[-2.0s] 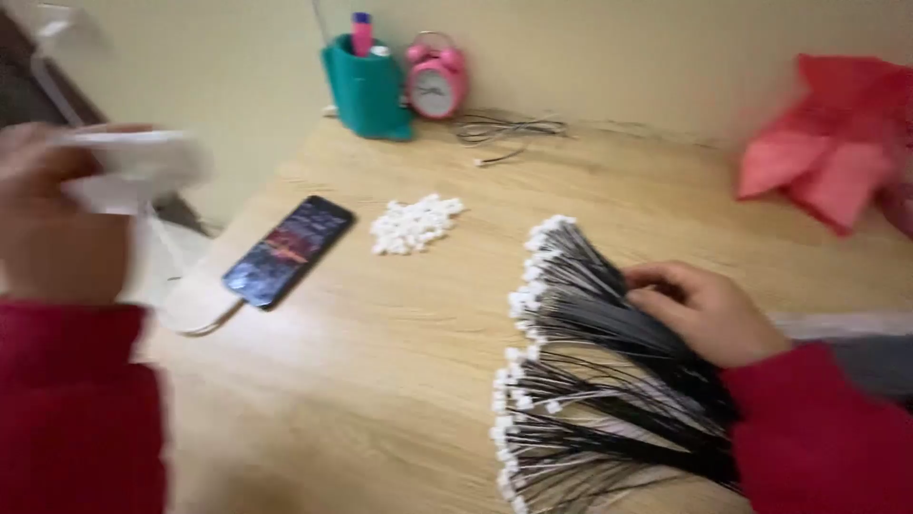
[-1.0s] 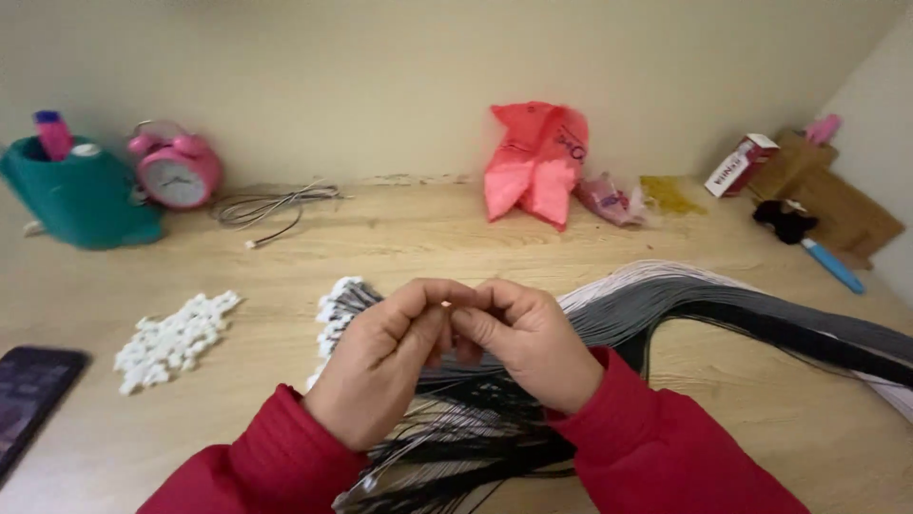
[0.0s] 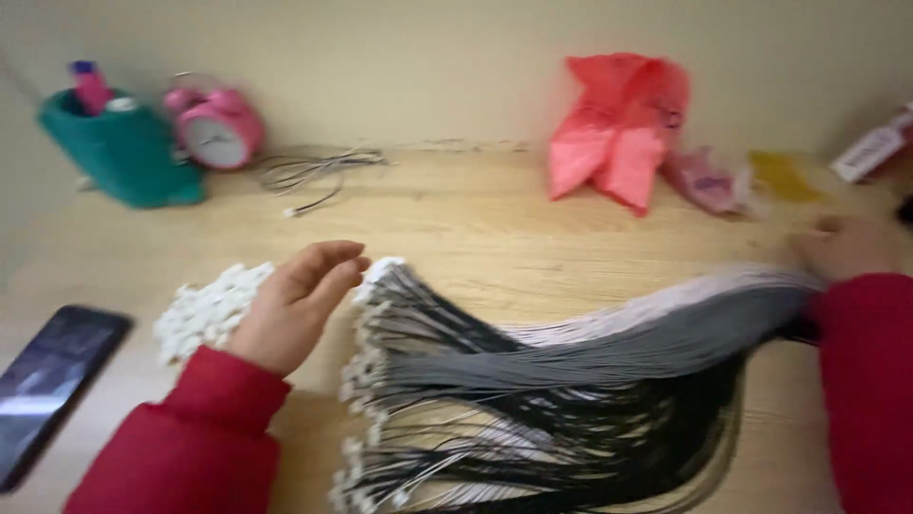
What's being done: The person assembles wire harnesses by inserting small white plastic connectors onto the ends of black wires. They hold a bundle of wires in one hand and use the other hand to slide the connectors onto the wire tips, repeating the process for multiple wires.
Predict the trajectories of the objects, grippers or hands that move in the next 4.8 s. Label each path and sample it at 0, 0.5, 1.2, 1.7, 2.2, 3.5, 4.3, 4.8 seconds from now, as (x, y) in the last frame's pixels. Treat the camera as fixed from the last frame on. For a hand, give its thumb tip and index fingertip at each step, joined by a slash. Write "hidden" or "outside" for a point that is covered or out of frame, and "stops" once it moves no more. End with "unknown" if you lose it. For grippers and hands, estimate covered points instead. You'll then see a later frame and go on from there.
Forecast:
thick bundle of gray wires: (628, 357) (598, 371) (629, 359) (677, 362) (600, 366) (605, 362) (609, 359) (686, 352)
left hand: (353, 267)/(365, 252) (347, 284)/(364, 274) (337, 285)/(368, 274) (391, 326)/(411, 314) (390, 323)/(404, 299) (378, 314)/(390, 290) (373, 315)/(386, 301) (339, 308)/(342, 274)
right hand: (796, 231)/(805, 219) (439, 435)/(428, 352) (471, 346)/(476, 338) (521, 353)/(506, 328) (460, 411)/(459, 381) (457, 389)/(470, 380) (476, 424)/(488, 416) (508, 325)/(507, 308)

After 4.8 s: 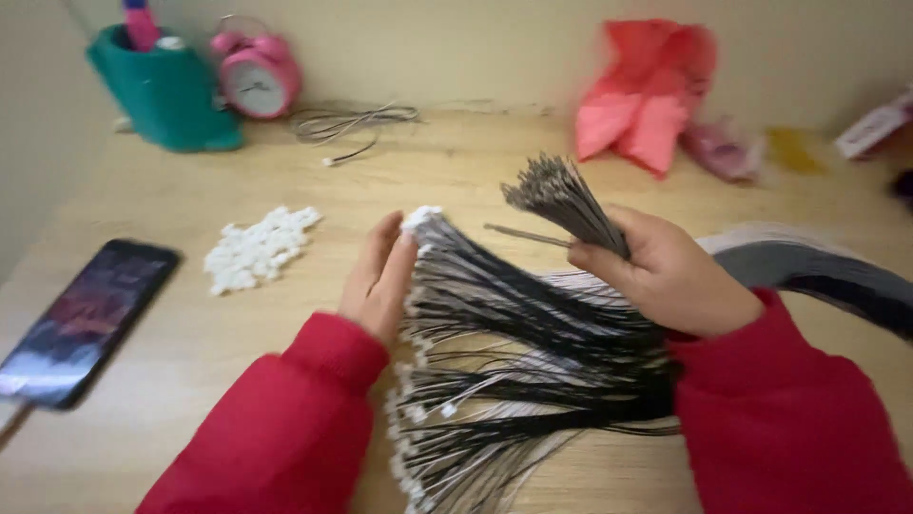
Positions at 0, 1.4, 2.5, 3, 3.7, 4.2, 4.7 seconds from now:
thick bundle of gray wires: (742, 267) (663, 330) (639, 368) (632, 371) (692, 337) (692, 337) (638, 387)
small bunch of gray wires: hidden hidden hidden hidden (482, 323) (521, 263) (579, 110)
left hand: (402, 239)/(396, 213) (387, 262)/(403, 248) (351, 287)/(398, 275) (349, 282)/(382, 265) (428, 324)/(440, 279) (496, 387)/(452, 282) (529, 494)/(542, 468)
right hand: (571, 250)/(566, 238) (486, 395)/(501, 381) (490, 475)/(487, 439) (485, 445)/(474, 431) (500, 338)/(497, 354) (531, 285)/(530, 314) (571, 118)/(562, 150)

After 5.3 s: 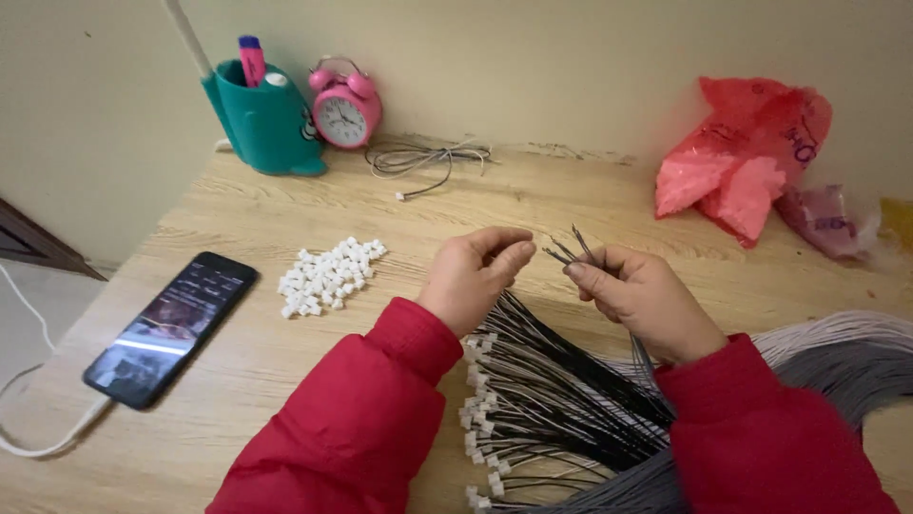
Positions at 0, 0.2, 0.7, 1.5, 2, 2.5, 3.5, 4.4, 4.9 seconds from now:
small bunch of gray wires: (585, 261) (571, 268) (580, 261) (542, 296) (545, 294) (546, 302) (553, 299) stops
left hand: (529, 250)/(531, 239) (529, 240)/(529, 226) (523, 238)/(534, 212) (480, 327)/(478, 323) (514, 307)/(519, 293) (515, 297)/(515, 292) (497, 294)/(510, 279) (504, 295)/(504, 271) (507, 291)/(503, 272)
right hand: (573, 268)/(571, 273) (564, 273)/(559, 277) (574, 259)/(561, 278) (541, 295)/(531, 316) (542, 296)/(534, 320) (528, 311)/(530, 317) stops

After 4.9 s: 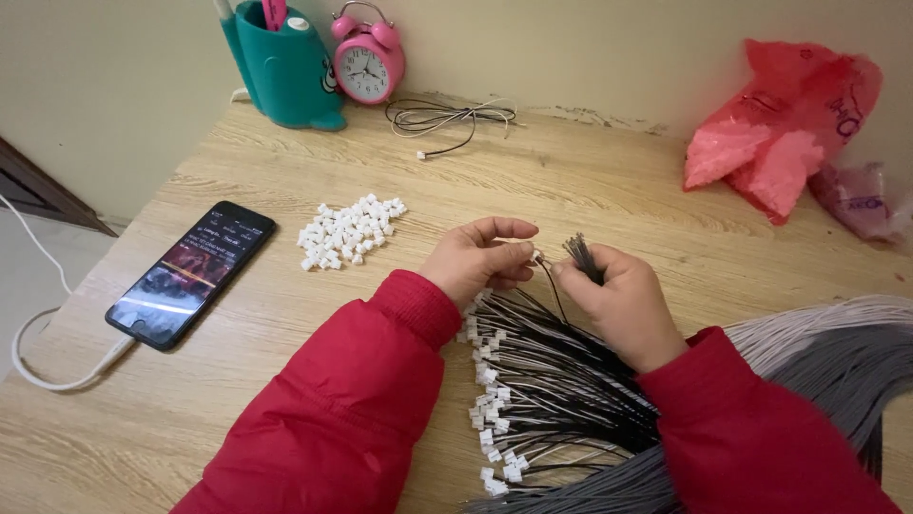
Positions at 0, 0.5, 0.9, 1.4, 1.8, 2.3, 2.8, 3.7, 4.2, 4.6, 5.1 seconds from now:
small bunch of gray wires: (583, 258) (582, 259) (581, 258) (586, 249) (581, 245) (571, 252) (553, 264) (582, 250) (576, 253) stops
wire pair with white connector: (551, 284) (557, 287) (556, 287) (552, 281) (547, 278) (542, 282) (531, 278) (567, 294) (564, 292) (560, 282) (560, 283)
left hand: (534, 251)/(529, 233) (541, 253)/(533, 235) (543, 256)/(537, 235) (536, 251)/(532, 228) (532, 247)/(537, 237) (549, 238)/(548, 230) (506, 241)/(502, 230) (504, 268)/(496, 263) (515, 264)/(517, 251) (525, 254)/(535, 238) (531, 253)/(539, 239)
right hand: (560, 270)/(560, 273) (558, 267)/(559, 267) (559, 266)/(558, 268) (565, 250)/(562, 280) (562, 248)/(557, 280) (559, 261)/(548, 271) (542, 274)/(536, 285) (567, 259)/(565, 268) (564, 260)/(557, 269) (556, 270)/(551, 272) (558, 265)/(554, 270)

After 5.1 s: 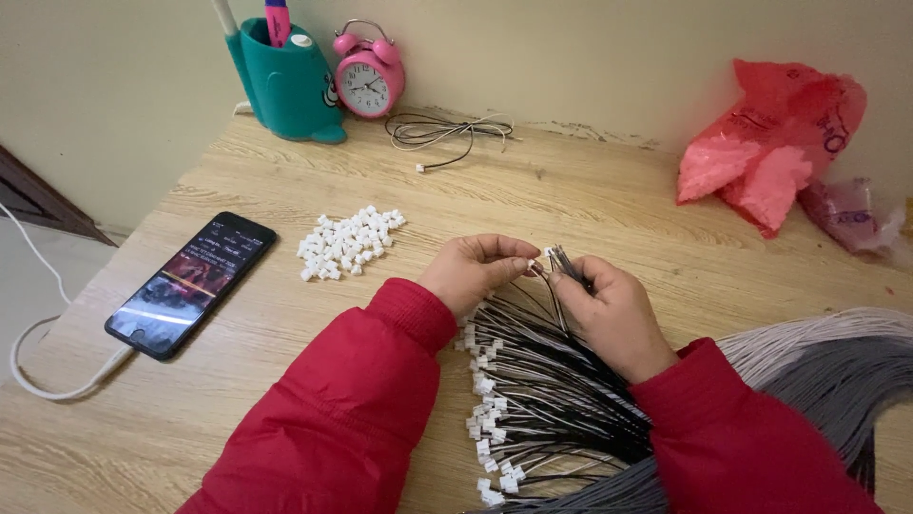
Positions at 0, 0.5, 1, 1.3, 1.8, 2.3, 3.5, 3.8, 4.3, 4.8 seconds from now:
small bunch of gray wires: (568, 267) (570, 265) (574, 272) (572, 272) (572, 271) (552, 264) (553, 262) (556, 263) (545, 271) (612, 252)
wire pair with white connector: (542, 280) (542, 279) (544, 277) (543, 277) (545, 279) (535, 282) (539, 277) (537, 281) (528, 277) (586, 304)
wire pair with white connector: hidden hidden hidden hidden hidden hidden hidden hidden (510, 289) (535, 282)
left hand: (528, 265)/(536, 251) (531, 268)/(537, 253) (529, 268)/(533, 253) (528, 268)/(534, 254) (533, 269)/(539, 256) (529, 264)/(534, 250) (536, 254)/(537, 253) (533, 255)/(532, 256) (497, 276)/(493, 264) (510, 267)/(509, 257)
right hand: (554, 277)/(550, 282) (556, 276)/(551, 284) (556, 284)/(556, 282) (554, 281)/(551, 281) (556, 276)/(554, 275) (545, 276)/(532, 281) (552, 266)/(540, 283) (543, 273)/(540, 281) (538, 283)/(532, 291) (593, 265)/(590, 272)

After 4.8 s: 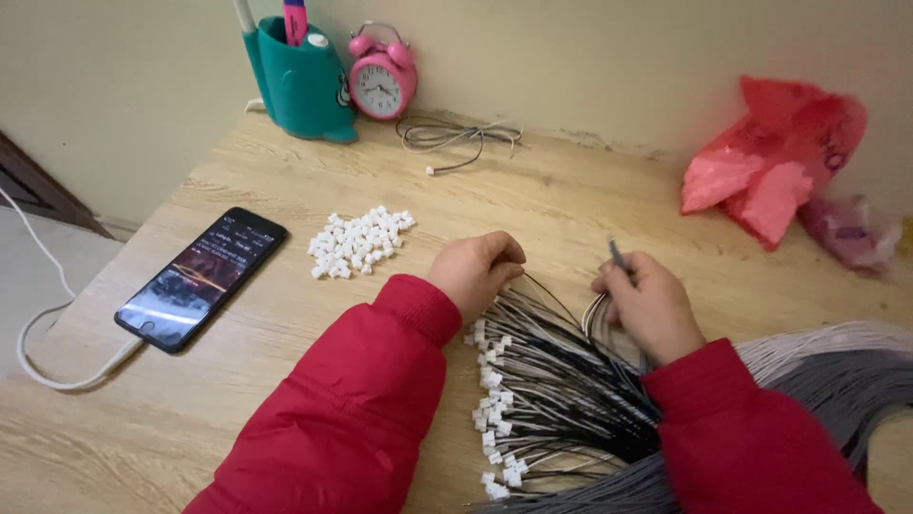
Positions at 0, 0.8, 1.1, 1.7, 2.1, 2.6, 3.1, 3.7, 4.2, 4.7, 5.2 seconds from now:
small bunch of gray wires: (619, 260) (569, 258) (570, 258) (575, 264) (572, 267) (569, 257) (565, 253) (571, 253) (546, 269) (571, 262) (568, 261)
wire pair with white connector: (542, 287) (550, 281) (552, 286) (554, 287) (554, 290) (549, 287) (544, 288) (549, 280) (531, 270) (554, 272) (555, 270)
left hand: (519, 271)/(517, 262) (535, 259)/(540, 246) (535, 256)/(540, 245) (535, 251)/(538, 244) (541, 252)/(542, 245) (537, 255)/(537, 247) (550, 255)/(545, 239) (544, 252)/(543, 250) (513, 258)/(523, 248) (510, 291)/(507, 283) (507, 298)/(504, 294)
right hand: (600, 272)/(597, 279) (559, 272)/(555, 282) (559, 273)/(557, 285) (560, 274)/(558, 279) (559, 277)/(558, 279) (558, 268)/(551, 276) (560, 266)/(551, 277) (561, 268)/(553, 277) (542, 282)/(535, 290) (564, 274)/(556, 280) (561, 272)/(553, 279)

